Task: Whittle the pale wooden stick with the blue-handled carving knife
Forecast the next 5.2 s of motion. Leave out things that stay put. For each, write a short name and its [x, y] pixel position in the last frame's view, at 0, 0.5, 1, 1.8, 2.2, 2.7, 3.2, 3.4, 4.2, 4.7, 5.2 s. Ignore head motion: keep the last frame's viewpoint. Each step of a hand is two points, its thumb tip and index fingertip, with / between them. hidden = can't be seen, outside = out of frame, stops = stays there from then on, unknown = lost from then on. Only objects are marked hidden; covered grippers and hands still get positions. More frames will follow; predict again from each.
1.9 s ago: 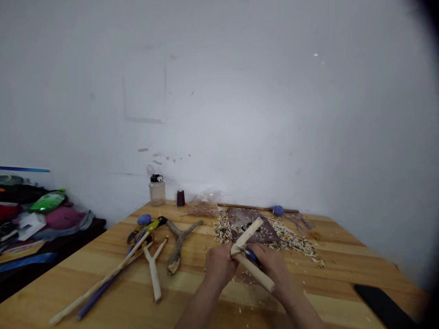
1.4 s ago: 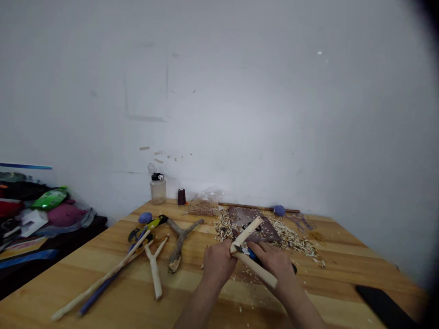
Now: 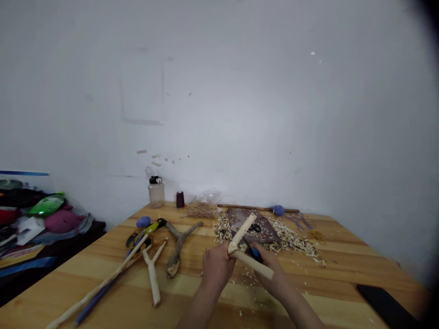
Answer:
pale peeled Y-shaped wooden stick: [233, 249] [232, 250] [234, 252] [229, 249] [229, 250] [221, 245] [222, 244] [224, 250] [228, 250] [231, 247] [234, 250]
left hand: [232, 253]/[231, 253] [231, 254]/[231, 254] [233, 259]/[235, 258] [241, 253]/[235, 260] [239, 247]/[235, 252] [229, 244]/[225, 241] [228, 245]/[226, 243] [226, 239]/[227, 244] [231, 249]/[231, 245] [240, 252]/[235, 246] [247, 258]/[237, 250]
right hand: [248, 263]/[247, 260] [257, 264]/[249, 254] [256, 261]/[249, 255] [244, 257]/[245, 254] [253, 251]/[252, 251] [251, 247]/[250, 249] [250, 247]/[248, 249] [249, 249]/[248, 248] [249, 252]/[248, 249] [255, 259]/[248, 250] [256, 257]/[252, 253]

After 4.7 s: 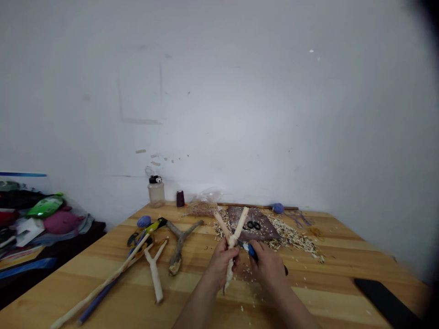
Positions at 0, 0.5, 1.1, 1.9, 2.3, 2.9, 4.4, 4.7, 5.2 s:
left hand: [241, 249]/[235, 243] [248, 255]/[238, 247] [248, 256]/[239, 247] [249, 255]/[241, 246] [247, 253]/[240, 248] unknown

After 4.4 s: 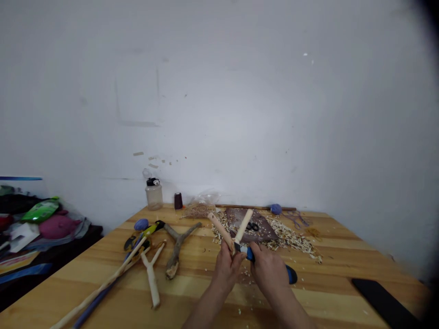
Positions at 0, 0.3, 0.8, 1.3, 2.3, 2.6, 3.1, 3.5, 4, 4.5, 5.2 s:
right hand: [257, 256]/[253, 254] [258, 257]/[253, 253] [255, 255]/[252, 254] [248, 255]/[245, 255] [256, 255]/[252, 253] [257, 255]/[252, 252] [258, 255]/[253, 250] [258, 256]/[252, 251] stops

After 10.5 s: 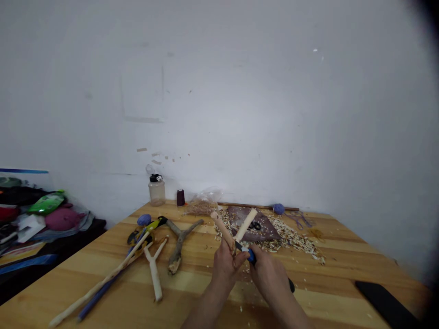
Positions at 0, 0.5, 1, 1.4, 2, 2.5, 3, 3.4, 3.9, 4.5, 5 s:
blue-handled carving knife: [261, 263] [260, 265] [261, 265] [260, 264] [251, 258] [258, 253] [257, 255] [260, 252] [261, 258] stops
left hand: [245, 251]/[236, 242] [245, 252]/[237, 244] [245, 253]/[236, 244] [245, 253]/[234, 244] [238, 245]/[237, 249] [244, 255]/[242, 247] [231, 240]/[241, 257] [238, 241]/[241, 247] [241, 243]/[241, 243] [244, 253]/[241, 241] [251, 254]/[241, 240]
right hand: [253, 258]/[250, 257] [255, 259]/[251, 258] [256, 261]/[251, 259] [255, 259]/[250, 257] [246, 255]/[241, 255] [243, 246]/[243, 249] [244, 251]/[241, 254] [248, 249]/[246, 248] [257, 257]/[250, 248] [259, 257]/[254, 252] [257, 255]/[254, 250]

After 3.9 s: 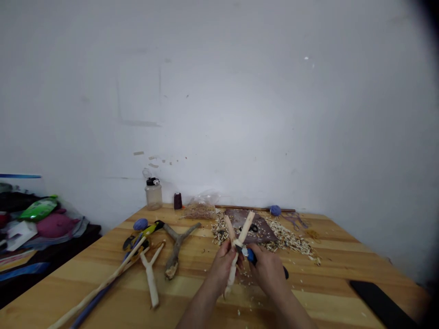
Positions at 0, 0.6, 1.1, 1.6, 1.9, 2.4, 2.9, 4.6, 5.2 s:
left hand: [238, 246]/[238, 246] [241, 256]/[238, 244] [247, 257]/[239, 243] stops
right hand: [254, 260]/[248, 251] [256, 260]/[251, 255] [254, 258]/[251, 253] [256, 257]/[251, 252] [256, 257]/[252, 254] [256, 258]/[252, 254] [256, 256]/[252, 253] [256, 256]/[253, 255] [241, 262]/[239, 263]

